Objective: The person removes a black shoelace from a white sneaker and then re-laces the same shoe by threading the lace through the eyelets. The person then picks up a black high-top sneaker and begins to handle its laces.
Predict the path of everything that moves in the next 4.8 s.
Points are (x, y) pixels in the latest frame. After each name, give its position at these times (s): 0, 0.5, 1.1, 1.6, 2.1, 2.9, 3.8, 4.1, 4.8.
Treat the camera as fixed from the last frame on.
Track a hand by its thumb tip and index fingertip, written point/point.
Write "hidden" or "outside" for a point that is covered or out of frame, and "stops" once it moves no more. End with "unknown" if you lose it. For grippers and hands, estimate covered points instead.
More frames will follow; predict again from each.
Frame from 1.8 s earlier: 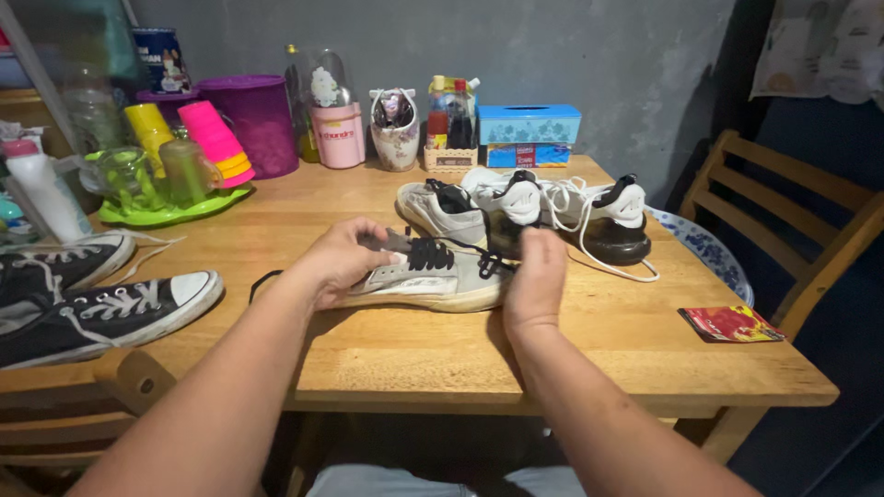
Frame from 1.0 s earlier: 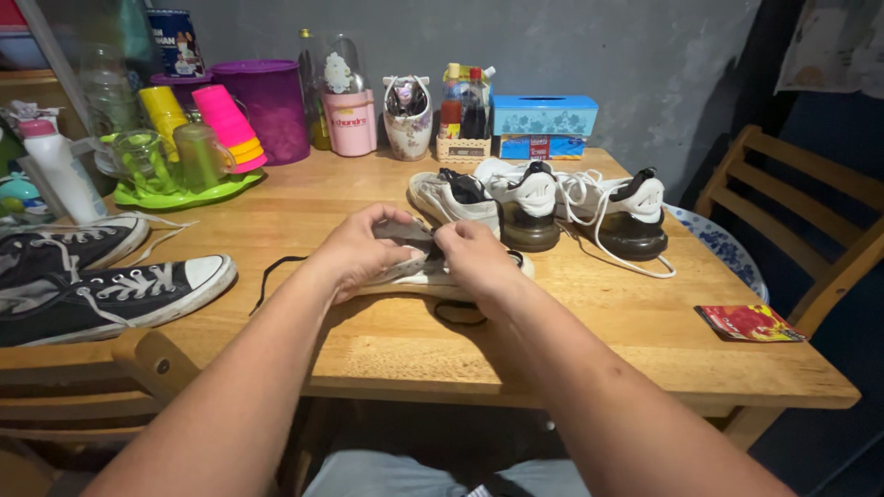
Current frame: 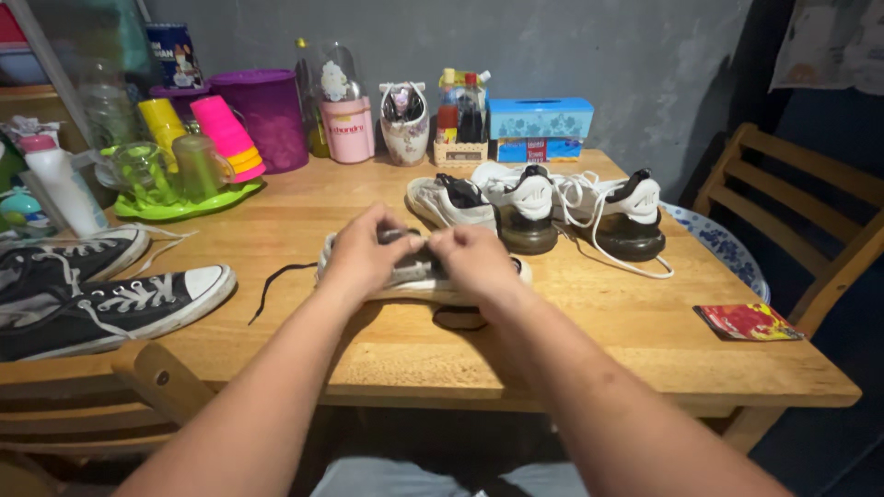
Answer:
left hand: (416, 244)/(395, 236) (406, 231)/(387, 233) (409, 238)/(392, 238) (409, 234)/(393, 236) (413, 243)/(400, 239) (410, 239)/(408, 238) stops
right hand: (434, 235)/(433, 247) (448, 232)/(436, 244) (459, 212)/(474, 191) (544, 194)/(537, 209) (437, 253)/(441, 236) (479, 176)/(488, 174) (428, 259)/(435, 253) (456, 220)/(447, 200) (451, 210)/(440, 209)

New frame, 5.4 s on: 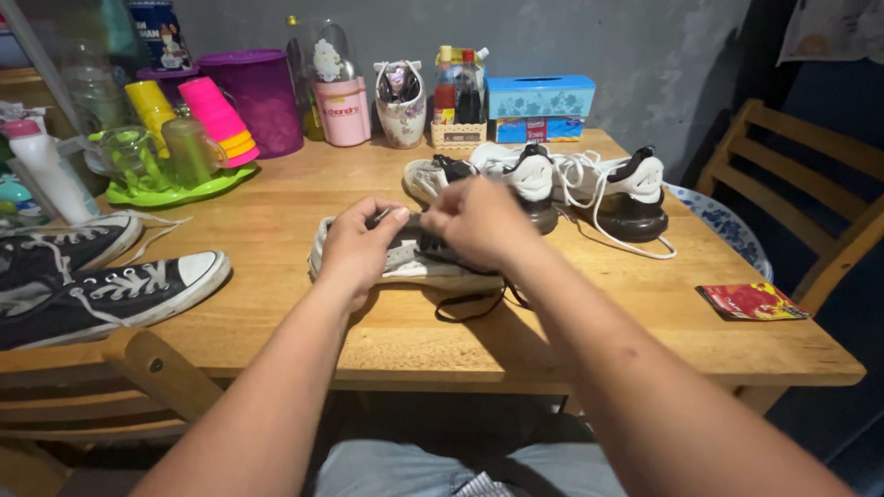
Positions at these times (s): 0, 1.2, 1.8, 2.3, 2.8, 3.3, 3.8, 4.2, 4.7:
black shoelace: (434, 247) (435, 249) (436, 253) (446, 257) (447, 256) (449, 256) (434, 254) (444, 261) (455, 265)
left hand: (404, 213)/(403, 215) (401, 244)/(387, 221) (419, 248)/(423, 248) (410, 251)/(408, 236) (415, 238)/(415, 240) (415, 248)/(412, 257) (421, 256)/(425, 234) (418, 255)/(419, 228) (412, 259)/(416, 234)
right hand: (423, 222)/(437, 217) (435, 244)/(430, 236) (433, 243)/(435, 232) (429, 267)/(437, 262) (430, 264)/(437, 264) (428, 260)/(434, 258) (431, 238)/(441, 245) (444, 216)/(439, 229) (465, 189)/(463, 209)

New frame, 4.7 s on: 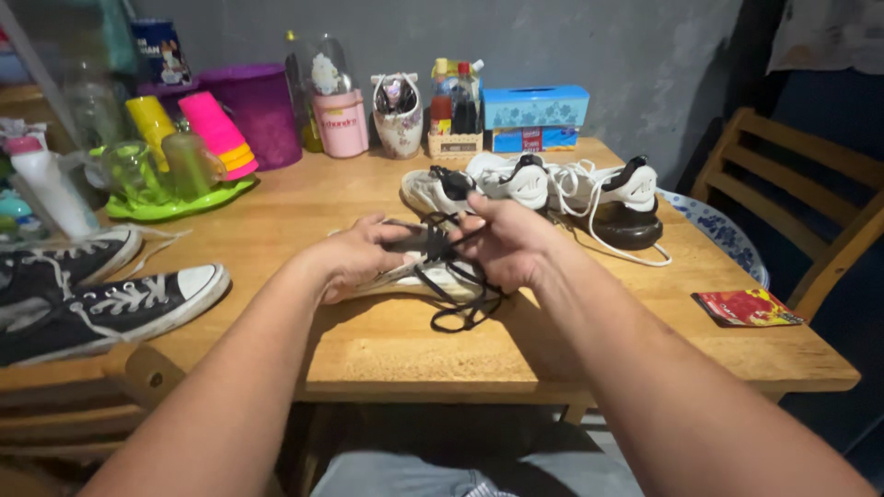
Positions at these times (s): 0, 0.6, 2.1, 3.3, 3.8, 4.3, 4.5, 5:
black shoelace: (450, 269) (441, 280) (446, 251) (438, 241) (432, 241) (431, 249) stops
right hand: (459, 193)/(458, 214) (444, 259)/(440, 254) (462, 196)/(462, 182) (473, 200)/(459, 190) (452, 222)/(437, 188) (441, 248)/(434, 245) (433, 245)/(437, 244) (419, 262)/(431, 253)

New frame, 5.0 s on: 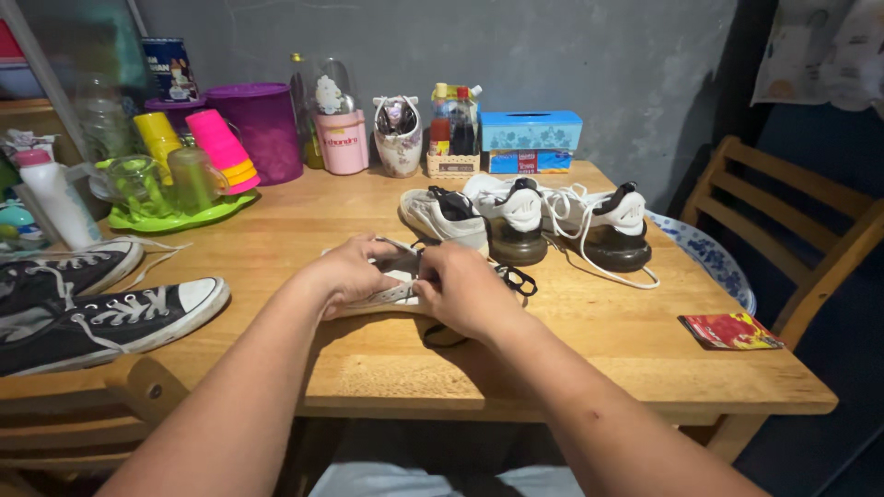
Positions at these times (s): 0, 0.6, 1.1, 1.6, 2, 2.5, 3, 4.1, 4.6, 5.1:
black shoelace: (425, 273) (420, 265) (429, 262) (430, 266) (431, 264) (430, 263) (430, 262) (446, 330) (451, 332) (432, 274)
left hand: (408, 290)/(408, 256) (405, 290)/(407, 262) (417, 282)/(412, 278) (410, 298)/(402, 285) (412, 290)/(403, 284) (411, 287)/(405, 277) (408, 288)/(400, 285) (401, 282)/(395, 275) (406, 282)/(409, 277) (410, 282)/(428, 285)
right hand: (417, 286)/(429, 277) (415, 291)/(426, 292) (430, 279)/(440, 278) (429, 282)/(437, 280) (428, 284)/(433, 282) (428, 277)/(437, 275) (433, 272)/(440, 270) (413, 278)/(419, 276) (423, 281)/(434, 275) (424, 284)/(430, 275)

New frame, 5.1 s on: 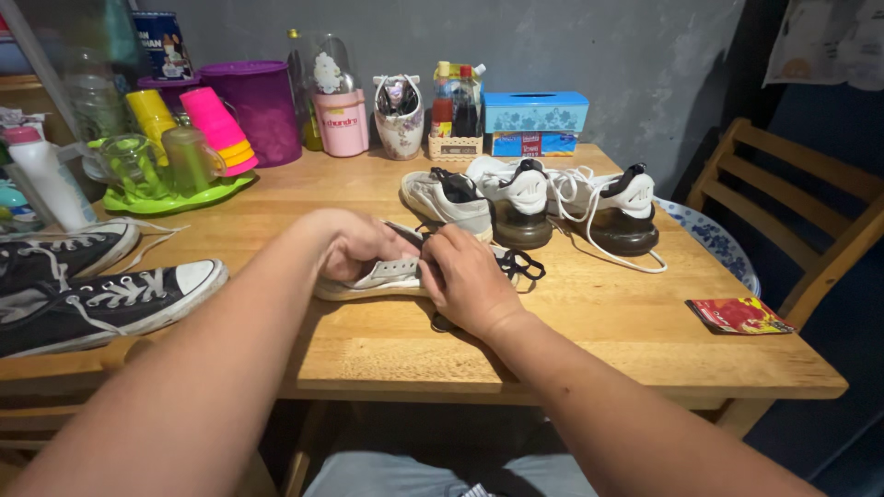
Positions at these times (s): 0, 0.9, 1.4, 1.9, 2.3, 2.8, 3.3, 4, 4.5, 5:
white and grey low-top sneaker: (410, 271) (412, 267) (411, 265) (410, 262) (410, 261) (409, 259) (396, 249) stops
black shoelace: (431, 255) (432, 245) (435, 248) (425, 249) (437, 260) (438, 258) (427, 265) (419, 237) (426, 247) (430, 277)
left hand: (409, 264)/(427, 267) (410, 239)/(418, 251) (414, 266)/(421, 247) (415, 270)/(419, 248) (417, 262)/(423, 244) (421, 267)/(420, 244) (389, 231)/(392, 239) (403, 233)/(397, 232) (386, 221)/(392, 229) (387, 222)/(392, 229)
right hand: (423, 266)/(429, 257) (452, 243)/(457, 236) (457, 227)/(470, 232) (425, 239)/(436, 243) (426, 232)/(423, 247) (433, 238)/(441, 251) (425, 241)/(425, 254) (426, 167)/(415, 164) (426, 98)/(382, 99) unknown

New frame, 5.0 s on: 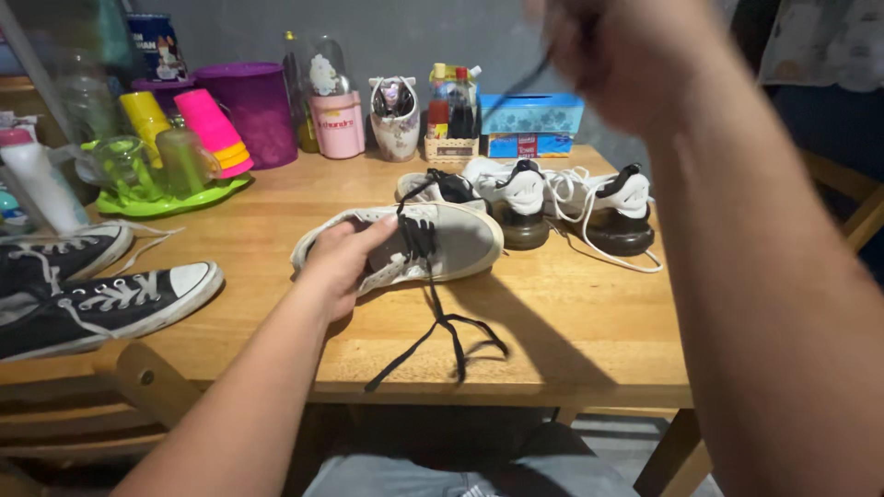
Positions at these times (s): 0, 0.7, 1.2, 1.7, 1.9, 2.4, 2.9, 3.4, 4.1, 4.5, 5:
white and grey low-top sneaker: (401, 247) (397, 244) (396, 226) (401, 246) stops
black shoelace: (433, 274) (437, 301) (432, 340) (428, 314) (426, 314) (431, 301) (426, 309) (431, 272) (437, 291) (439, 291) (438, 278)

